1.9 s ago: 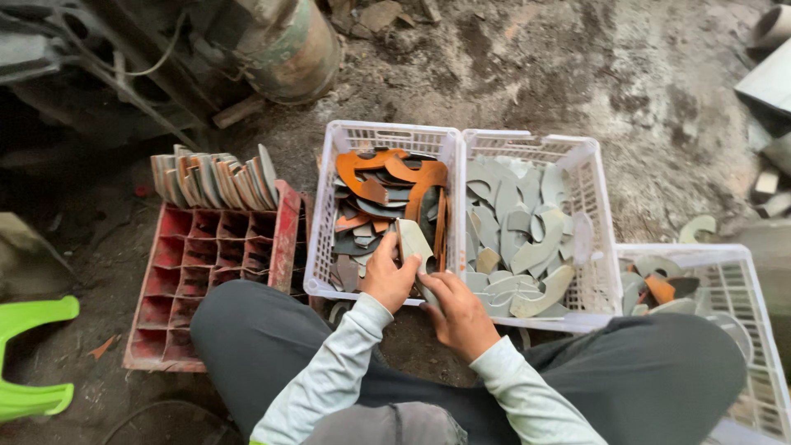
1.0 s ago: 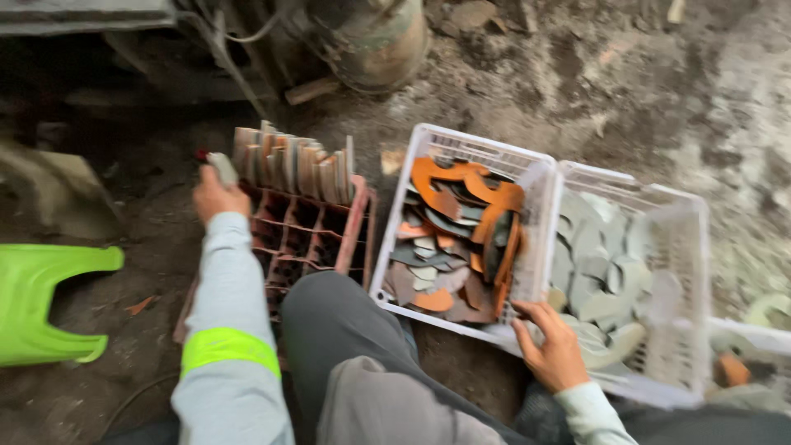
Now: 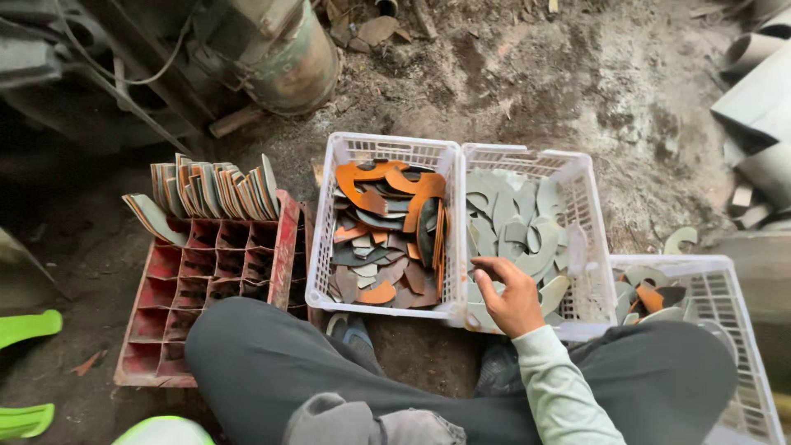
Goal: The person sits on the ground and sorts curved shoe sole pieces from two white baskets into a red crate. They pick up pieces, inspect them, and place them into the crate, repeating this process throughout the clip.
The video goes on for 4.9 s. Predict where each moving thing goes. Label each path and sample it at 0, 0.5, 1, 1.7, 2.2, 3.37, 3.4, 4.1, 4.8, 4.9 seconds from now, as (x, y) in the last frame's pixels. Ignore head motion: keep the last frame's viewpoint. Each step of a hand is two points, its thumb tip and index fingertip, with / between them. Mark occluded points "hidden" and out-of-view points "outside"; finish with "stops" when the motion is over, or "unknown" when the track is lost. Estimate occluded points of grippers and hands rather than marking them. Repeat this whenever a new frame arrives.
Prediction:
curved gray sole pieces: hidden hidden hidden (527, 231) (531, 224) (454, 258) (451, 257) (442, 260) (465, 263) (462, 259)
left hand: (336, 377)/(353, 363) outside outside (443, 280)/(438, 272) (450, 284)/(446, 276) (418, 230)/(430, 224) (420, 231)/(431, 224) (430, 240)/(437, 225) (419, 233)/(425, 232) (423, 236)/(433, 237)
right hand: (478, 272)/(476, 261) (495, 273)/(492, 259) (587, 242)/(579, 234) (511, 246)/(526, 219) (559, 225)/(570, 208) (487, 266)/(480, 269) (485, 266)/(477, 269) (452, 292)/(451, 256) (498, 266)/(489, 263) (474, 275)/(480, 265)

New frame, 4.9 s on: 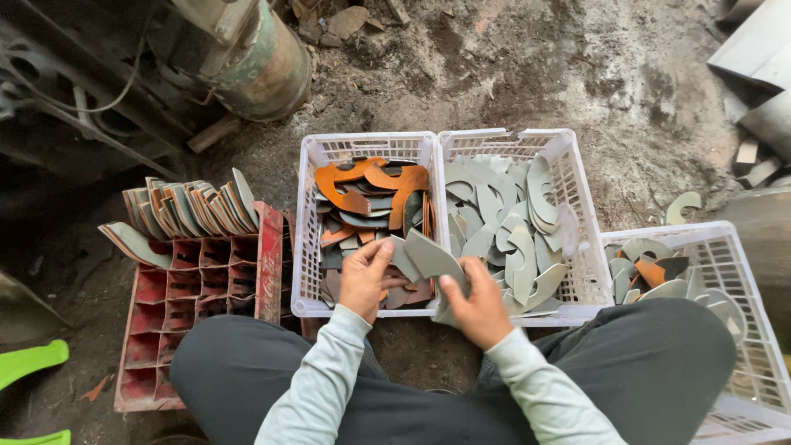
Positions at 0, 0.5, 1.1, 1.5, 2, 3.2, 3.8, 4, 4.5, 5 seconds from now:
curved gray sole pieces: (430, 263) (411, 269) (459, 237) (472, 234) (483, 243) (434, 267) (402, 261) (395, 265) (385, 270) (201, 251)
curved orange sole piece: (373, 300) (373, 300) (373, 300) (382, 287) (387, 223) (422, 302) (401, 262) (393, 266) (383, 270) hidden
left hand: (387, 245)/(400, 244) (390, 248)/(402, 232) (382, 236)/(378, 224) (377, 296)/(381, 276) (375, 234)/(370, 235) (385, 254)/(385, 241) (385, 247)/(385, 230) (371, 239)/(379, 225) (369, 240)/(377, 225) (233, 253)/(232, 246)
right hand: (443, 278)/(449, 266) (422, 298)/(417, 261) (474, 262)/(462, 240) (486, 253)/(472, 235) (495, 247)/(479, 241) (469, 256)/(456, 245) (422, 291)/(413, 256) (420, 301)/(407, 265) (407, 316)/(396, 267) (273, 303)/(235, 252)

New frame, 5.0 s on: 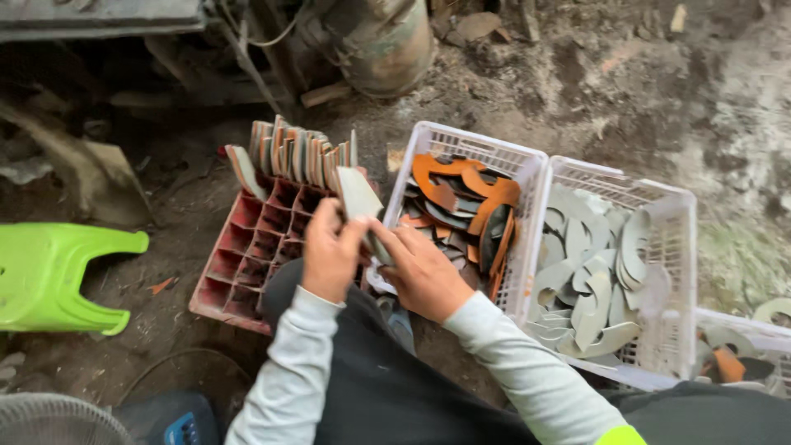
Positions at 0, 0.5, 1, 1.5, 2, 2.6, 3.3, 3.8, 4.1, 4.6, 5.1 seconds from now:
curved gray sole pieces: (362, 208) (234, 159) (230, 169) (250, 175) (279, 183) stops
curved gray sole pieces: hidden hidden hidden (613, 310) (591, 276) (524, 291) (536, 325) (531, 290) (531, 288) (517, 279) (527, 268)
left hand: (362, 217)/(360, 211) (237, 167)/(217, 149) (249, 192)/(223, 185) (311, 150)/(291, 154) (491, 287)/(484, 287) (516, 311)/(520, 295) (508, 328)/(520, 311) (512, 277)/(510, 264) (491, 260)/(509, 265) (513, 277)/(507, 249) (503, 249)/(503, 228)
right hand: (383, 275)/(371, 218) (459, 288)/(461, 255) (507, 286)/(509, 267) (618, 291)/(635, 288) (590, 299)/(604, 289) (585, 296)/(631, 274) (588, 298)/(585, 285) (557, 299)/(537, 299) (559, 295)/(556, 290) (524, 308)/(526, 277) (542, 302)/(535, 275)

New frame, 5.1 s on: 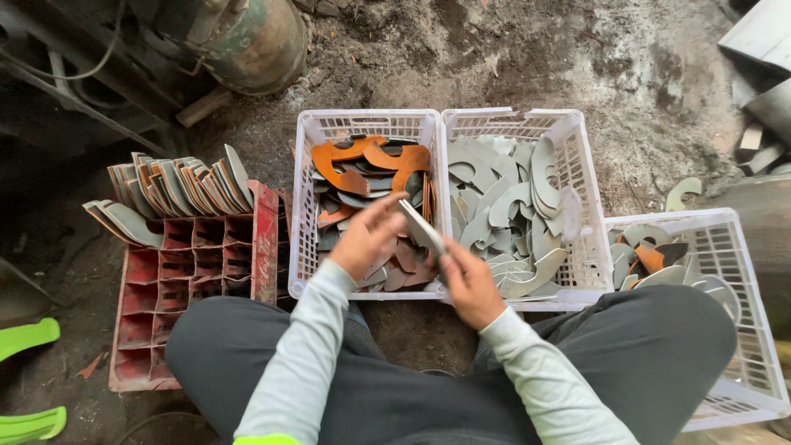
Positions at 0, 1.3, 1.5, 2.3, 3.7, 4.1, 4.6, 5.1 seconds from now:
curved gray sole pieces: (423, 229) (440, 253) (437, 298) (410, 241) (395, 229) (161, 201) (101, 202) (111, 209)
curved orange sole piece: hidden (410, 248) (450, 290) (408, 242) hidden hidden hidden hidden
left hand: (397, 217)/(397, 195) (415, 264)/(416, 258) (417, 284)/(419, 279) (400, 227)/(402, 212) (394, 235)/(392, 226) (155, 215)/(147, 213) (105, 214)/(85, 210) (135, 234)/(80, 217)
right hand: (443, 258)/(433, 233) (450, 258)/(456, 250) (473, 241)/(466, 245) (424, 274)/(416, 235) (412, 286)/(398, 241) (395, 277)/(400, 221) (403, 274)/(399, 244) (407, 272)/(404, 251)

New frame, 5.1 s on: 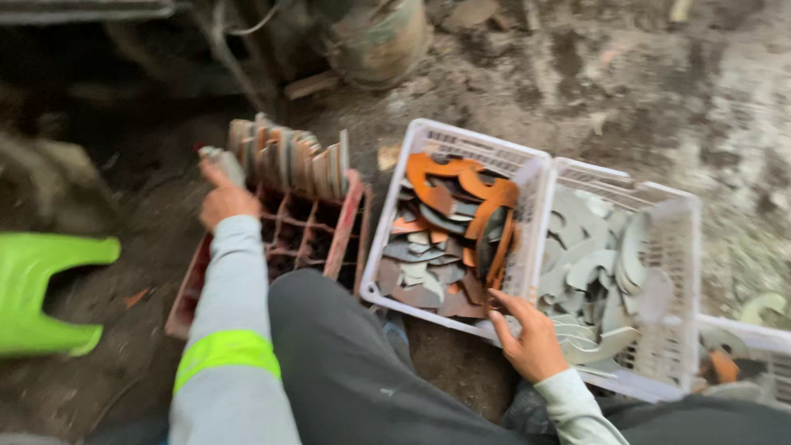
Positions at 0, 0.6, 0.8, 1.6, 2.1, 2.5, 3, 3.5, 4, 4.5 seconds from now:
curved gray sole pieces: (225, 166) (250, 181) stops
curved gray sole pieces: hidden hidden (587, 266) (580, 270) (592, 244) (528, 290) (538, 290) (514, 272) (503, 279) (514, 281)
left hand: (237, 194)/(199, 165) (350, 160)/(348, 134) (484, 266)/(488, 245) (495, 301)/(489, 287) (511, 298)/(506, 280) (498, 264)/(504, 265) (486, 253)/(505, 255) (492, 259)/(493, 254) (495, 261)/(495, 248) (496, 244)/(502, 237)
right hand: (493, 314)/(495, 292) (600, 261)/(619, 262) (559, 260)/(601, 267) (540, 281)/(568, 267) (602, 264)/(617, 259) (608, 289)/(607, 284) (593, 304)/(582, 309) (561, 301)/(548, 294) (518, 317)/(514, 283) (522, 324)/(525, 288)

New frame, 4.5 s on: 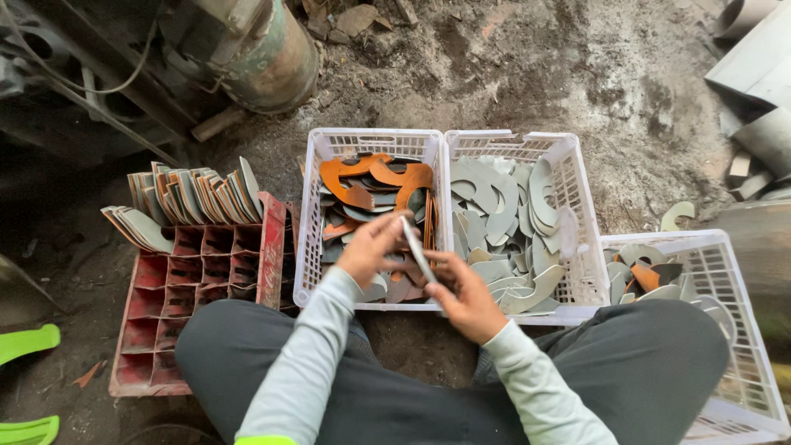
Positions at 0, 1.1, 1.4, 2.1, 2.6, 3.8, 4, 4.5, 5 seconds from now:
curved gray sole pieces: (418, 251) (503, 211) (460, 239) (407, 257) (404, 253) (382, 241) (365, 254) (119, 211) (135, 211)
curved orange sole piece: hidden (406, 219) (400, 234) (403, 263) (402, 256) hidden hidden hidden hidden
left hand: (396, 222)/(405, 214) (399, 209)/(388, 195) (401, 234)/(401, 227) (379, 233)/(380, 228) (391, 231)/(387, 210) (384, 243)/(360, 218) (361, 260)/(357, 251) (114, 217)/(97, 208) (156, 228)/(121, 211)
right hand: (428, 286)/(424, 253) (510, 245)/(507, 221) (482, 251)/(475, 245) (418, 289)/(422, 267) (422, 280)/(413, 248) (407, 302)/(390, 258) (391, 310)/(372, 262) (414, 284)/(414, 244) (413, 280)/(410, 252)

